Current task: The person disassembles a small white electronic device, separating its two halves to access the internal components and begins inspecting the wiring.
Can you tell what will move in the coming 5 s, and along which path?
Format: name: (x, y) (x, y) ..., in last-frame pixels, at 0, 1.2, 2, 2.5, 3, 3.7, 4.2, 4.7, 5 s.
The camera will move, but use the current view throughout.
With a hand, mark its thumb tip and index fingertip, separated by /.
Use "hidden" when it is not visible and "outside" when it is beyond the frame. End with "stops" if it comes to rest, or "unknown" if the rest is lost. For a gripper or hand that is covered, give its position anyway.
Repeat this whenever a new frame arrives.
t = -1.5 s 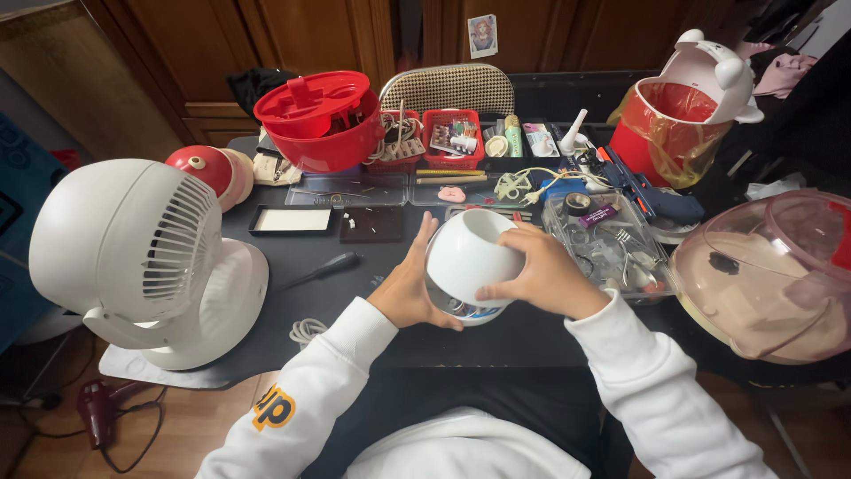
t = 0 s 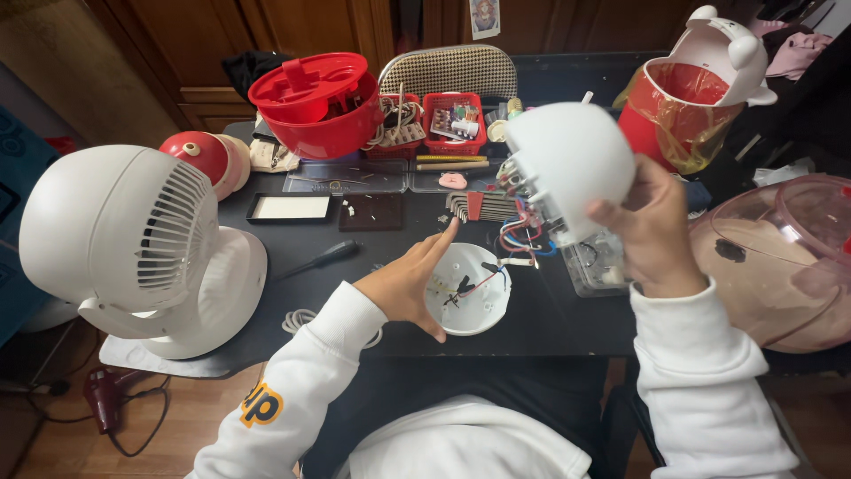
white dome housing with knob and wiring: (569, 173) (502, 245) (488, 267) stops
white bowl-shaped base with power cord: (467, 289) (412, 243) (396, 239) (394, 238) (399, 238) (404, 238) (404, 239) (399, 239) (395, 240)
left hand: (439, 347)/(454, 216) (415, 283)/(396, 273) (426, 275)/(413, 252) (393, 252)/(401, 245) (397, 252)/(402, 231) (398, 255)/(405, 251) (396, 253)/(408, 236) (384, 230)/(391, 218) (444, 305)/(444, 289)
right hand: (576, 205)/(601, 171) (555, 208)/(514, 215) (531, 248)/(504, 270) (549, 260)/(548, 240) (528, 280)/(520, 275) (500, 328)/(488, 314) (501, 328)/(488, 317) (501, 324)/(489, 316) (506, 330)/(495, 298)

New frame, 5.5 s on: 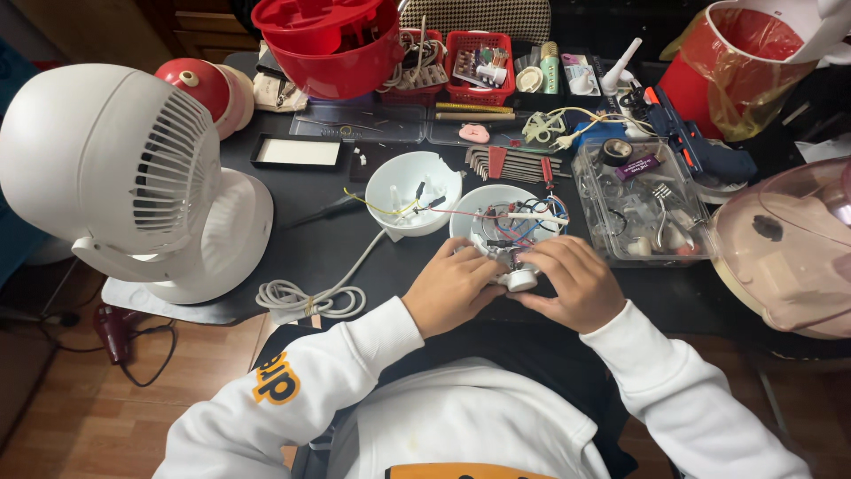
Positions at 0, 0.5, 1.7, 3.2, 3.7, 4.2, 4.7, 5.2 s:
white dome housing with knob and wiring: (501, 234) (499, 236) (504, 250) stops
left hand: (502, 287)/(500, 279) (500, 285)/(491, 277) (480, 299)/(484, 299) (475, 209)/(483, 211) (476, 223)/(483, 221) (491, 285)/(493, 229) (494, 248)/(500, 231) (499, 236)/(500, 232)
right hand: (509, 288)/(518, 255) (506, 290)/(511, 262) (545, 242)/(538, 217) (546, 230)/(540, 208) (550, 224)/(541, 209) (551, 226)/(529, 209) stops

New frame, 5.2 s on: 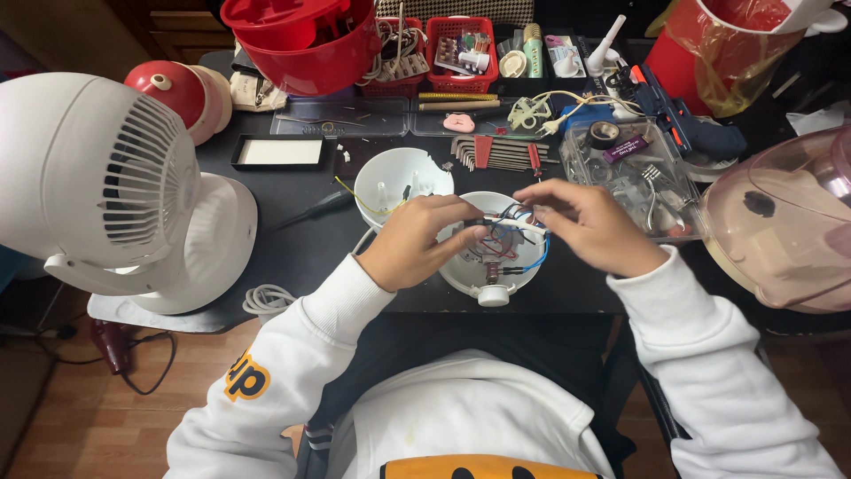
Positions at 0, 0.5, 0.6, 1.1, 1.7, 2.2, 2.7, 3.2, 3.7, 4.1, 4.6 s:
red-handled screwdriver: (537, 169) (537, 169) (537, 169) (563, 165) (603, 159) (664, 113) (539, 171) (536, 172) (540, 182) (540, 182) (533, 187)
black tester screwdriver with green light: (316, 208) (316, 208) (316, 208) (316, 208) (316, 208) (316, 208) (316, 208) (316, 208) (316, 208) (328, 208) (303, 150)
left hand: (484, 225)/(486, 221) (468, 230)/(481, 208) (470, 234)/(481, 205) (459, 244)/(481, 205) (472, 271)/(488, 217) (483, 270)/(488, 216) (481, 271)/(484, 217) (467, 274)/(484, 214) (298, 204)/(306, 198) (304, 211)/(307, 215) (279, 189)/(276, 158)
right hand: (539, 210)/(517, 196) (544, 192)/(533, 165) (537, 190)/(532, 158) (536, 165)/(532, 150) (604, 161)/(607, 114) (663, 113)/(716, 57) (535, 179)/(531, 152) (528, 173)/(529, 153) (584, 128)/(581, 102) (568, 157)/(558, 132) (548, 203)/(537, 195)

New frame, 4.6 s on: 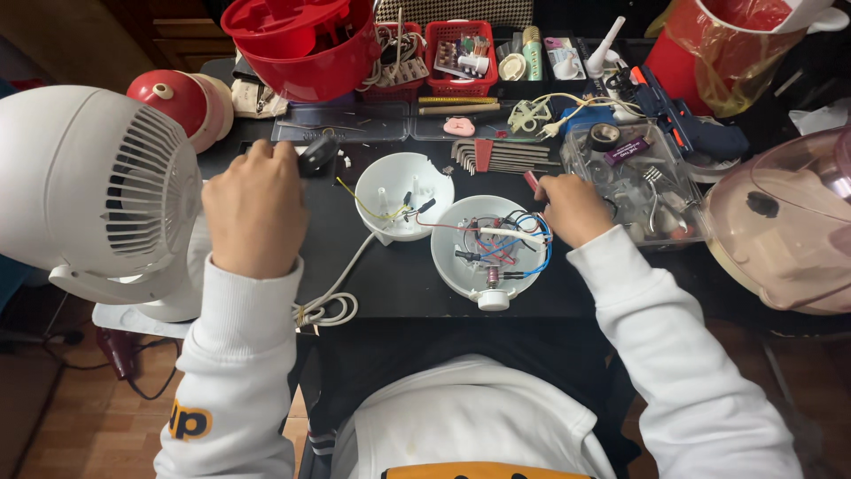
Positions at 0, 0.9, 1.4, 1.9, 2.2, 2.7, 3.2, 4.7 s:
red-handled screwdriver: (537, 190) (561, 182) (599, 168) stops
black tester screwdriver with green light: (308, 158) (471, 196) (512, 220) (648, 176) (599, 203) (548, 212) (541, 214) (545, 232)
left hand: (284, 196)/(281, 165) (439, 196)/(466, 179) (491, 236)/(501, 204) (497, 264)/(503, 218) (490, 252)/(498, 221) (478, 245)/(479, 241) (488, 273)/(494, 255) (493, 281)/(499, 261)
right hand: (552, 206)/(541, 198) (560, 191)/(554, 160) (535, 235)/(526, 195) (698, 162)/(692, 113) (635, 191)/(625, 143) (567, 199)/(556, 175) (559, 197)/(550, 178) (577, 219)/(552, 227)

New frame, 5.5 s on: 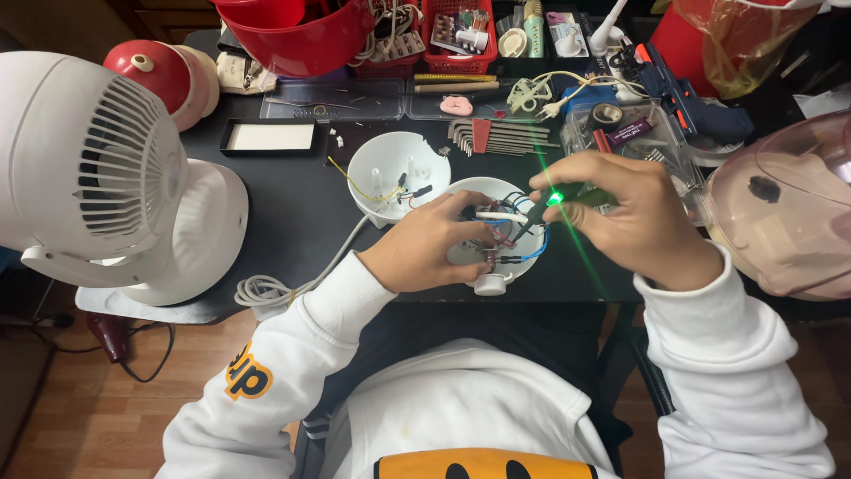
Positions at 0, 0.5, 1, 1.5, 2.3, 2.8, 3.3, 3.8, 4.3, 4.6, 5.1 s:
black tester screwdriver with green light: (543, 212) (538, 221) (542, 215) (540, 212) (544, 221) (543, 203) (542, 208) (546, 194) (547, 213) (544, 200) (552, 211)
right hand: (541, 208)/(540, 184) (530, 222)/(527, 206) (558, 209)/(558, 211) (538, 205)/(539, 197) (543, 226)/(544, 215) (533, 202)/(565, 164) (537, 210)/(562, 175) (531, 208)/(562, 149) (565, 216)/(572, 201) (550, 201)/(552, 166) (569, 214)/(571, 175)

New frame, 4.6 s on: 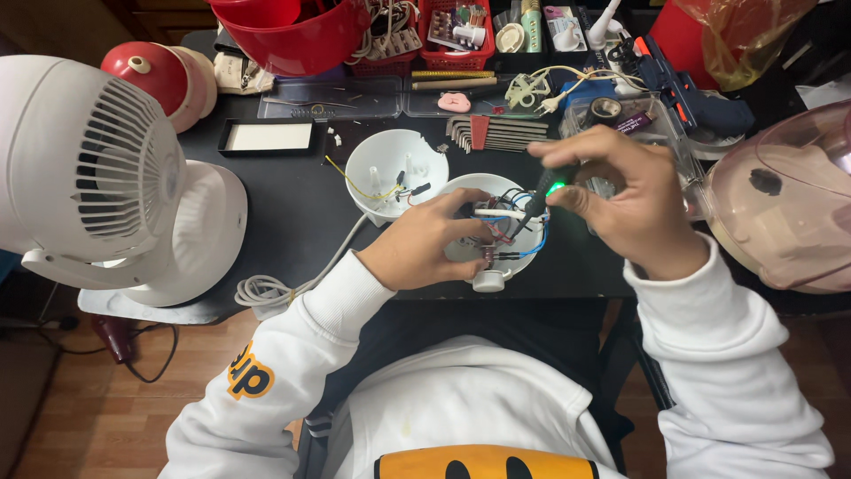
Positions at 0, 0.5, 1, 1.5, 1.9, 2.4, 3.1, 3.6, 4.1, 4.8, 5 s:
right hand: (547, 196)/(548, 161) (566, 209)/(568, 170) (536, 192)/(552, 166) (531, 198)/(542, 157) (563, 190)/(574, 162) (530, 187)/(532, 160) (532, 223)/(556, 191) (520, 204)/(543, 162) (527, 206)/(547, 184) (537, 203)/(555, 170) (555, 208)/(559, 187)

